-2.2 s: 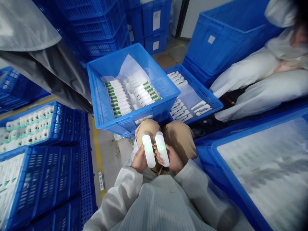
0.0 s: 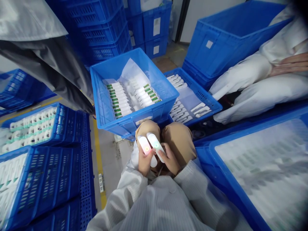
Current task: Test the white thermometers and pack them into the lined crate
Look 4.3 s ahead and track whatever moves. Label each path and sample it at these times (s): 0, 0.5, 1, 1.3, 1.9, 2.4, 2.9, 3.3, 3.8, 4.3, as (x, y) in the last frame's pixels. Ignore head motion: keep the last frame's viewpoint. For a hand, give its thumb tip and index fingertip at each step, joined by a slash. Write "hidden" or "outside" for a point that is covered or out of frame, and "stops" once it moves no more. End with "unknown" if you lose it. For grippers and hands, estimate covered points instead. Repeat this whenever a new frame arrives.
white thermometer: (147, 150) (153, 151) (152, 152) (150, 153) (151, 153) (151, 153) (151, 153) (151, 153) (150, 153) (149, 153)
white thermometer: (157, 148) (158, 140) (163, 140) (162, 150) stops
left hand: (155, 147)/(149, 142) (149, 145)/(155, 141) unknown
right hand: (159, 150)/(158, 147) (158, 152)/(153, 150) (163, 147)/(162, 138) (162, 147)/(158, 147) (160, 147)/(158, 146) (160, 147)/(158, 146) (160, 147)/(157, 143) (160, 147)/(158, 145) (158, 148)/(156, 147) (158, 146)/(155, 147)

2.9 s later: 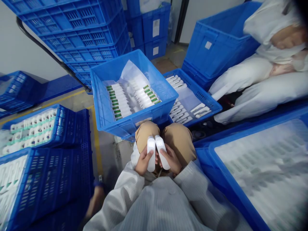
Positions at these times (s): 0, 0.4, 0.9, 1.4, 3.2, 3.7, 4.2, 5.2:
white thermometer: (151, 155) (151, 155) (150, 154) (149, 154) hidden hidden (148, 154) (146, 164)
left hand: (154, 150)/(155, 151) (154, 150)/(156, 149) (152, 149)/(144, 138) (150, 148)/(142, 137) unknown
right hand: (159, 148)/(157, 144) (159, 148)/(157, 146) (158, 149)/(156, 148) (157, 148)/(155, 149) (155, 146)/(153, 147) (154, 145)/(154, 148) (154, 146)/(153, 148) (155, 149)/(155, 153)

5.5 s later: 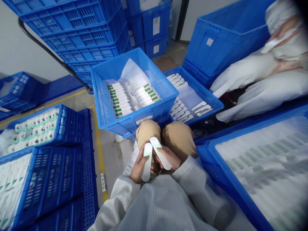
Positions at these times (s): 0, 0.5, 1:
white thermometer: (147, 162) (151, 152) (155, 145)
left hand: (150, 154)/(145, 143) (152, 149)/(145, 138) (153, 140)/(155, 139)
right hand: (155, 147)/(155, 151) (155, 153)/(153, 141) (165, 150)/(157, 142)

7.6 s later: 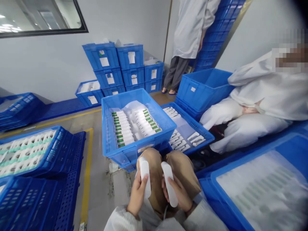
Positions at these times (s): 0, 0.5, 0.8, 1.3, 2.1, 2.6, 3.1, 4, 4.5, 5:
white thermometer: (144, 181) (147, 185) (147, 186) (148, 187) (150, 188) (150, 188) (149, 187) (154, 185) (154, 184) (147, 174)
white thermometer: (169, 184) (169, 183) (168, 182) (166, 183) (165, 183) (166, 183) (164, 182) (168, 177) (168, 178) (160, 180)
right hand: (166, 176)/(163, 176) (167, 175)/(163, 176) (167, 172)/(159, 173) (162, 178)/(158, 175) (161, 177)/(158, 178) (162, 176)/(159, 178) (164, 173)/(160, 181) (168, 172)/(163, 176) (169, 172)/(163, 177) (162, 179)/(160, 187)

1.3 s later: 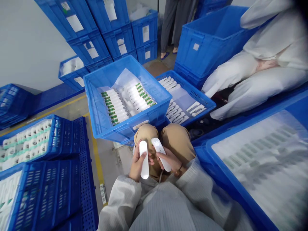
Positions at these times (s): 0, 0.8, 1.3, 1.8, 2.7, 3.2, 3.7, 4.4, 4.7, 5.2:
white thermometer: (144, 160) (146, 160) (146, 160) (145, 159) (149, 158) (149, 157) (142, 149) (144, 149) (152, 150) (147, 151)
white thermometer: (161, 155) (160, 155) (161, 155) (159, 154) (162, 150) (163, 150) (155, 153) (158, 144) (155, 142) (163, 139)
left hand: (147, 151)/(140, 141) (149, 153)/(142, 141) (149, 152)/(142, 141) (139, 147)/(150, 150) (143, 148)/(152, 144) (143, 149)/(150, 145) (147, 144)/(141, 138) (138, 142)/(145, 138) (145, 144)/(153, 138) (144, 145)/(150, 141)
right hand: (157, 151)/(153, 148) (156, 150)/(154, 150) (157, 149)/(155, 150) (159, 146)/(155, 153) (163, 144)/(158, 149) (163, 144)/(158, 150) (157, 152)/(155, 158) (157, 155)/(158, 151) (155, 156)/(152, 149) (164, 147)/(165, 135)

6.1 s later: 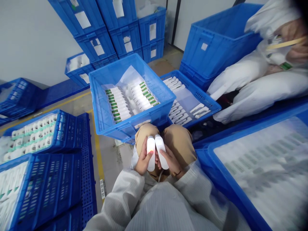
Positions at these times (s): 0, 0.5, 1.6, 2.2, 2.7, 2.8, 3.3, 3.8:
white thermometer: (151, 154) (151, 154) (151, 154) (150, 155) (149, 155) (146, 156) (139, 157) (145, 158)
left hand: (153, 150)/(148, 139) (154, 150)/(147, 137) (154, 149)/(146, 137) (152, 149)/(146, 137) (151, 150)/(145, 138) (149, 150)/(142, 138) (141, 150)/(139, 142) (148, 151)/(141, 141)
right hand: (159, 149)/(156, 145) (158, 150)/(156, 146) (159, 148)/(156, 150) (158, 149)/(156, 151) (158, 149)/(156, 150) (157, 149)/(155, 149) (160, 146)/(153, 150) (153, 151)/(153, 151)

